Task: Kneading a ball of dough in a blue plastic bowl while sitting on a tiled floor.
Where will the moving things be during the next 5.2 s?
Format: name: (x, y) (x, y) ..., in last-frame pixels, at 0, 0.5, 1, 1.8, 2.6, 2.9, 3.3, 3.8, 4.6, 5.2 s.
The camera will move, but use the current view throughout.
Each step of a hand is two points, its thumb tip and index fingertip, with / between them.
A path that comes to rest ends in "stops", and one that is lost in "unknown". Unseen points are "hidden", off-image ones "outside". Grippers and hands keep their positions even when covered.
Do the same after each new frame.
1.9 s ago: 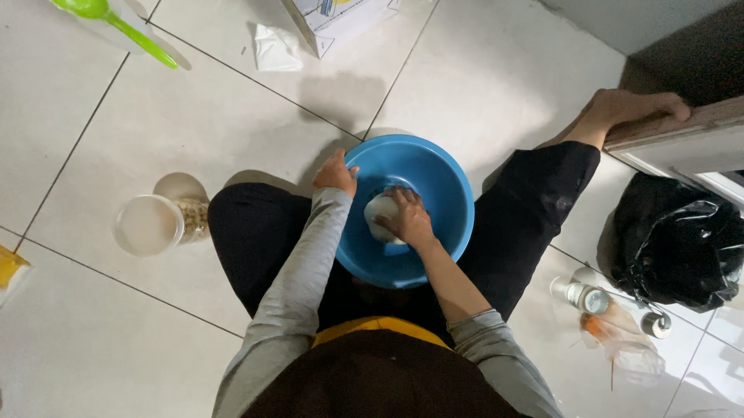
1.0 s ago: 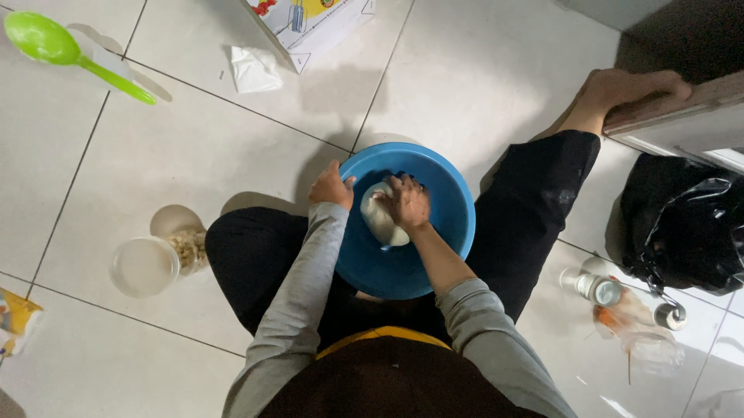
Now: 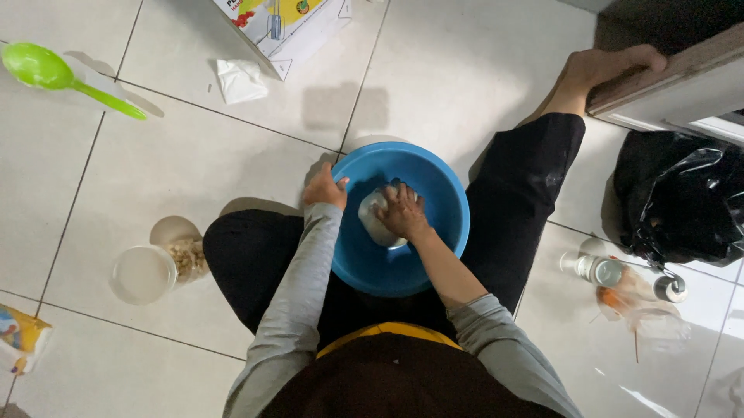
white dough ball: (382, 218) (382, 238) (381, 220) (384, 226) (377, 221) (379, 219) (382, 225) (389, 225) (386, 210) (390, 235)
right hand: (376, 207)/(386, 188) (385, 255)/(387, 233) (377, 201)/(389, 183) (378, 210)/(378, 192) (374, 226)/(379, 192) (374, 213)/(387, 187) (376, 228)/(385, 202) (364, 241)/(363, 209) (378, 188)/(392, 184) (390, 240)/(388, 233)

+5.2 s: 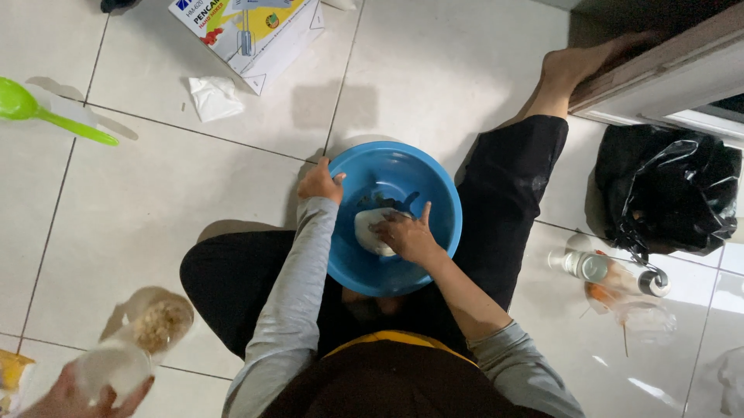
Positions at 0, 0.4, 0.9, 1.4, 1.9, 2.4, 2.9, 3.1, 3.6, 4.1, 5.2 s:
white dough ball: (379, 231) (381, 231) (376, 212) (390, 197) (372, 222) (370, 216) (367, 220) (367, 221) (384, 246) (372, 231) (373, 214)
left hand: (343, 173)/(326, 162) (343, 171)/(326, 161) (343, 171)/(327, 160) (338, 173)/(326, 158) (340, 174)/(326, 160) (338, 175)/(323, 163) (341, 176)/(324, 164) (339, 179)/(320, 166) (339, 180)/(322, 170) (340, 184)/(324, 176) (332, 189)/(315, 181)
right hand: (379, 236)/(376, 229) (364, 254)/(358, 219) (363, 191)/(364, 186) (413, 166)/(408, 168) (367, 240)/(370, 240) (356, 219)/(355, 217) (373, 191)/(372, 188) (348, 204)/(359, 198) (374, 261)/(402, 257) (366, 232)/(370, 225) (332, 190)/(363, 187)

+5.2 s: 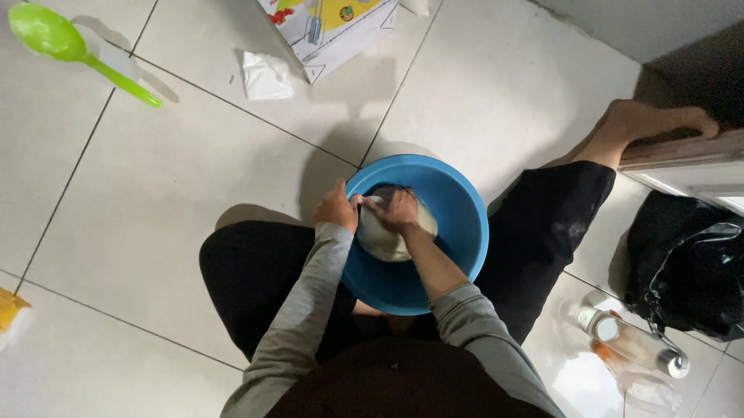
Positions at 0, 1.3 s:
white dough ball: (394, 228) (391, 253)
blue plastic bowl: (413, 235) (407, 249)
left hand: (358, 197)/(342, 184) (378, 188)/(350, 197)
right hand: (358, 198)/(388, 196) (366, 254)/(370, 232)

